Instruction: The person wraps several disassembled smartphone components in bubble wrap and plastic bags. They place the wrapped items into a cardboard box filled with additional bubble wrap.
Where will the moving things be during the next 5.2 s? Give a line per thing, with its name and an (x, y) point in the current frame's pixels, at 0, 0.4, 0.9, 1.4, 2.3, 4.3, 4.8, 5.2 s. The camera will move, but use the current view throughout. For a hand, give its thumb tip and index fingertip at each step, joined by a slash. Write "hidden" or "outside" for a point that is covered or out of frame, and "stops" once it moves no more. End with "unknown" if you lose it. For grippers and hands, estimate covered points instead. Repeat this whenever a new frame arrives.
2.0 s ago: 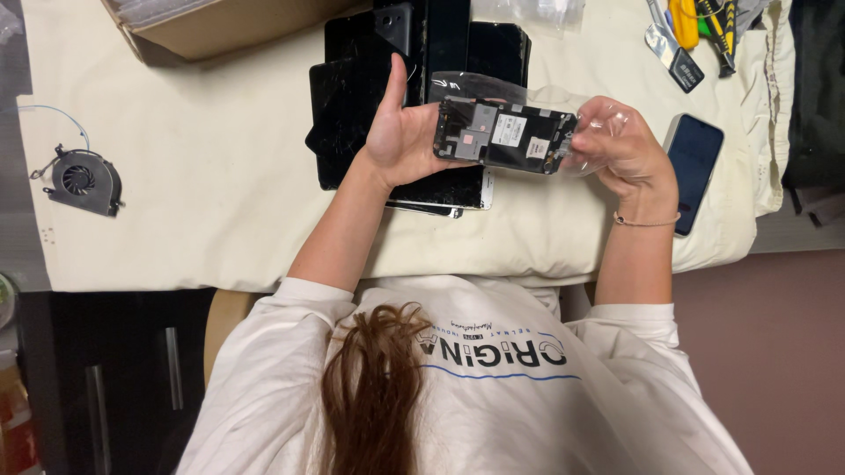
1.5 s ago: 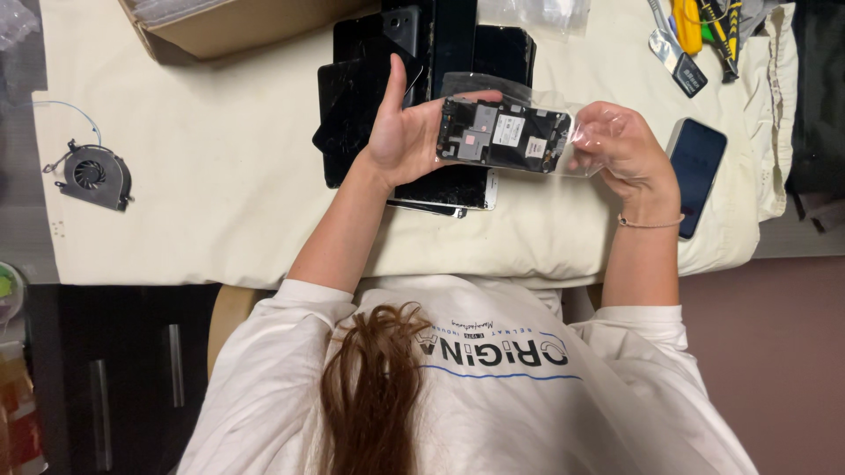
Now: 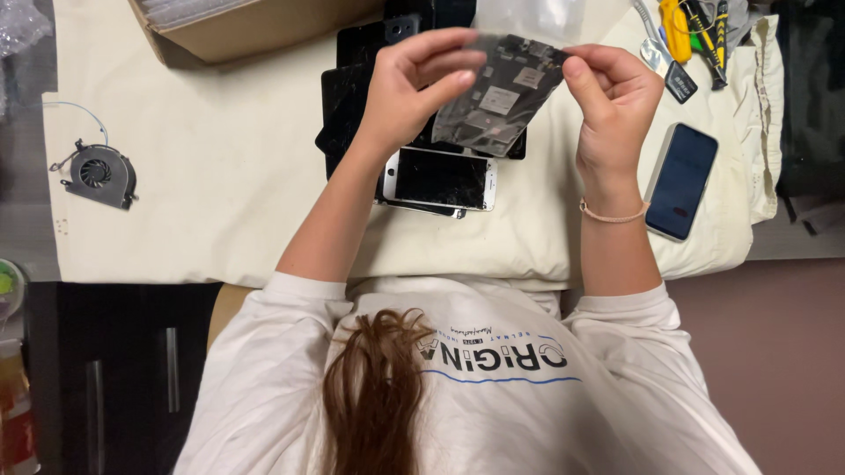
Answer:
black phone screen assembly with labels: (499, 95) (508, 98) (502, 102) (495, 104) (514, 56) outside outside hidden
clear plastic bag: (502, 82) (512, 80) (511, 113) (495, 104) (504, 56) outside outside hidden
left hand: (473, 78)/(475, 42) (478, 55)/(485, 47) (455, 60)/(473, 78) (479, 64)/(485, 42) (444, 56)/(454, 29) unknown
right hand: (568, 61)/(569, 52) (569, 63)/(573, 53) (581, 84)/(572, 81) (563, 97)/(569, 81) (430, 121)/(433, 108) outside outside outside

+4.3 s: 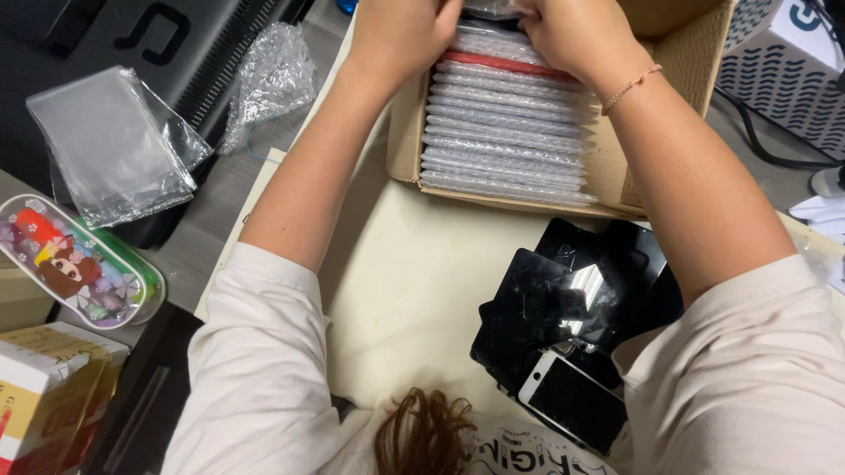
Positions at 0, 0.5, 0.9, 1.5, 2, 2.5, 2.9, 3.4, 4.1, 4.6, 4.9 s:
clear plastic bag: hidden hidden hidden hidden hidden (747, 259) (763, 275) outside (667, 440) (625, 446) (615, 425)
right hand: (525, 25)/(540, 24) (525, 29)/(513, 15) (648, 96)/(634, 79) (763, 343)/(763, 334) (811, 313)/(809, 347) outside/(839, 309) outside outside outside (625, 448)/(636, 459) (610, 436)/(633, 443)

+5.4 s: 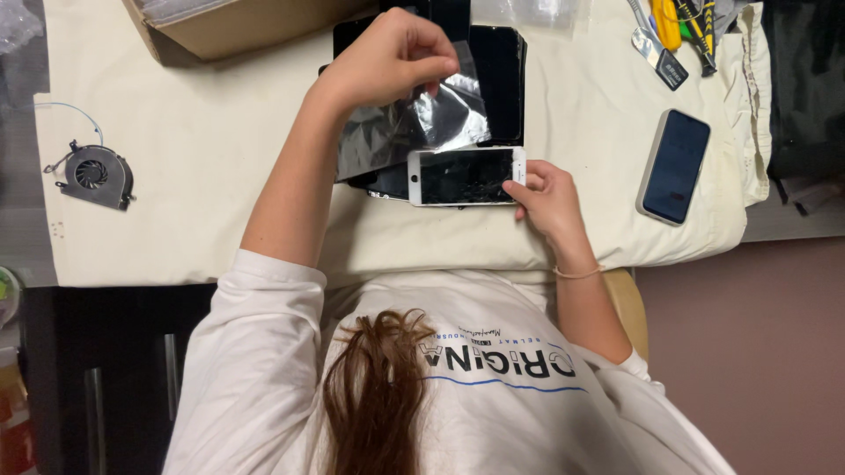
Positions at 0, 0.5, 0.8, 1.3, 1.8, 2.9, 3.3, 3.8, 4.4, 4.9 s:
white-framed phone screen: (467, 177) (532, 182) (553, 205) (635, 90) (612, 72) (570, 97) (560, 100) (569, 94) (567, 103) (543, 108)
clear plastic bag: (412, 119) (429, 101) (432, 97) (440, 100) (438, 104) (434, 105) (434, 108) (434, 109) (439, 112) (413, 92)
left hand: (456, 67)/(450, 81) (495, 50)/(502, 60) (506, 47)/(503, 64) (511, 57)/(502, 75) (510, 67)/(504, 77) (517, 78)/(523, 76) (525, 87)/(528, 76) (511, 86)/(534, 73) (520, 92)/(544, 85) (525, 89)/(540, 79)
right hand: (503, 183)/(507, 172) (582, 179)/(582, 187) (610, 176)/(597, 192) (666, 116)/(731, 99) (645, 93)/(702, 69) (601, 105)/(642, 78) (593, 102)/(630, 74) (602, 103)/(640, 69) (562, 91)/(628, 70) (581, 97)/(590, 81)

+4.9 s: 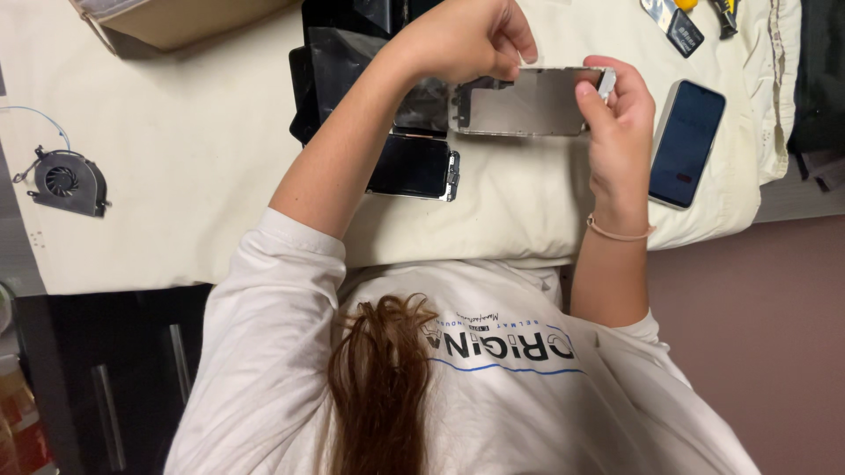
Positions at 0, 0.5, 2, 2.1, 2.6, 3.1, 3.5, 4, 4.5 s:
white-framed phone screen: (531, 103) (527, 111) (494, 91) (494, 91) (477, 92) (521, 112) (515, 110) (498, 114) (487, 100)
clear plastic bag: (389, 82) (409, 70) (460, 74) (461, 75) (472, 83) (529, 110) (541, 107) (521, 110) (529, 98)
left hand: (514, 75)/(531, 62) (559, 69)/(575, 11) (403, 19)/(533, 47) (402, 19)/(534, 47) (428, 20)/(552, 53) (363, 26)/(485, 57) (449, 92)/(476, 54) (424, 55)/(477, 42) (429, 63)/(456, 56)
right hand: (577, 84)/(587, 64) (569, 92)/(571, 74) (573, 103)/(583, 81) (572, 101)/(583, 82) (555, 101)/(569, 92) (602, 85)/(625, 82) (596, 97)/(605, 73) (576, 106)/(598, 96) (671, 58)/(655, 56)

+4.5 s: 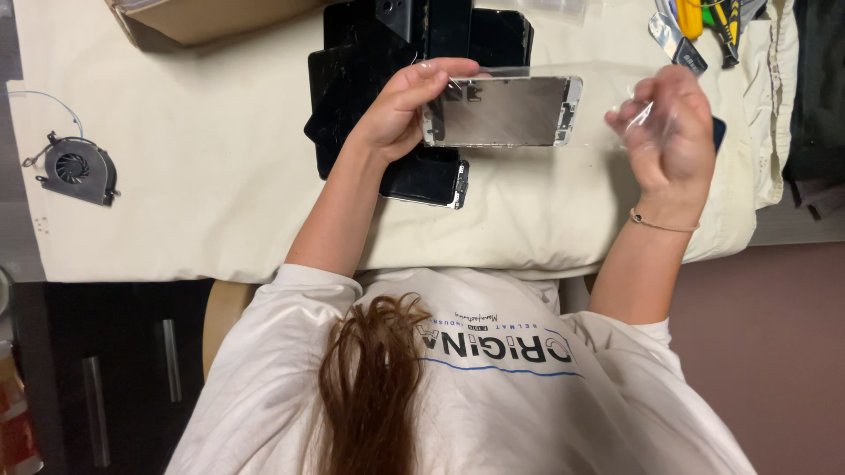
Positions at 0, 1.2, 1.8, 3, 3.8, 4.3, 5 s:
white-framed phone screen: (502, 111) (498, 76) (504, 60) (513, 57) (533, 98) (513, 57) (432, 15)
clear plastic bag: (541, 111) (500, 42) (508, 48) (516, 47) (534, 92) (513, 51) (431, 11)
left hand: (449, 72)/(474, 67) (446, 37)/(499, 29) outside (502, 17)/outside (539, 82)/(567, 14) (485, 2)/outside outside
right hand: (679, 81)/(664, 78) (546, 79)/(559, 63) (579, 28)/(582, 22) (568, 28)/(575, 25) (540, 46)/(565, 20) (581, 48)/(577, 28) outside

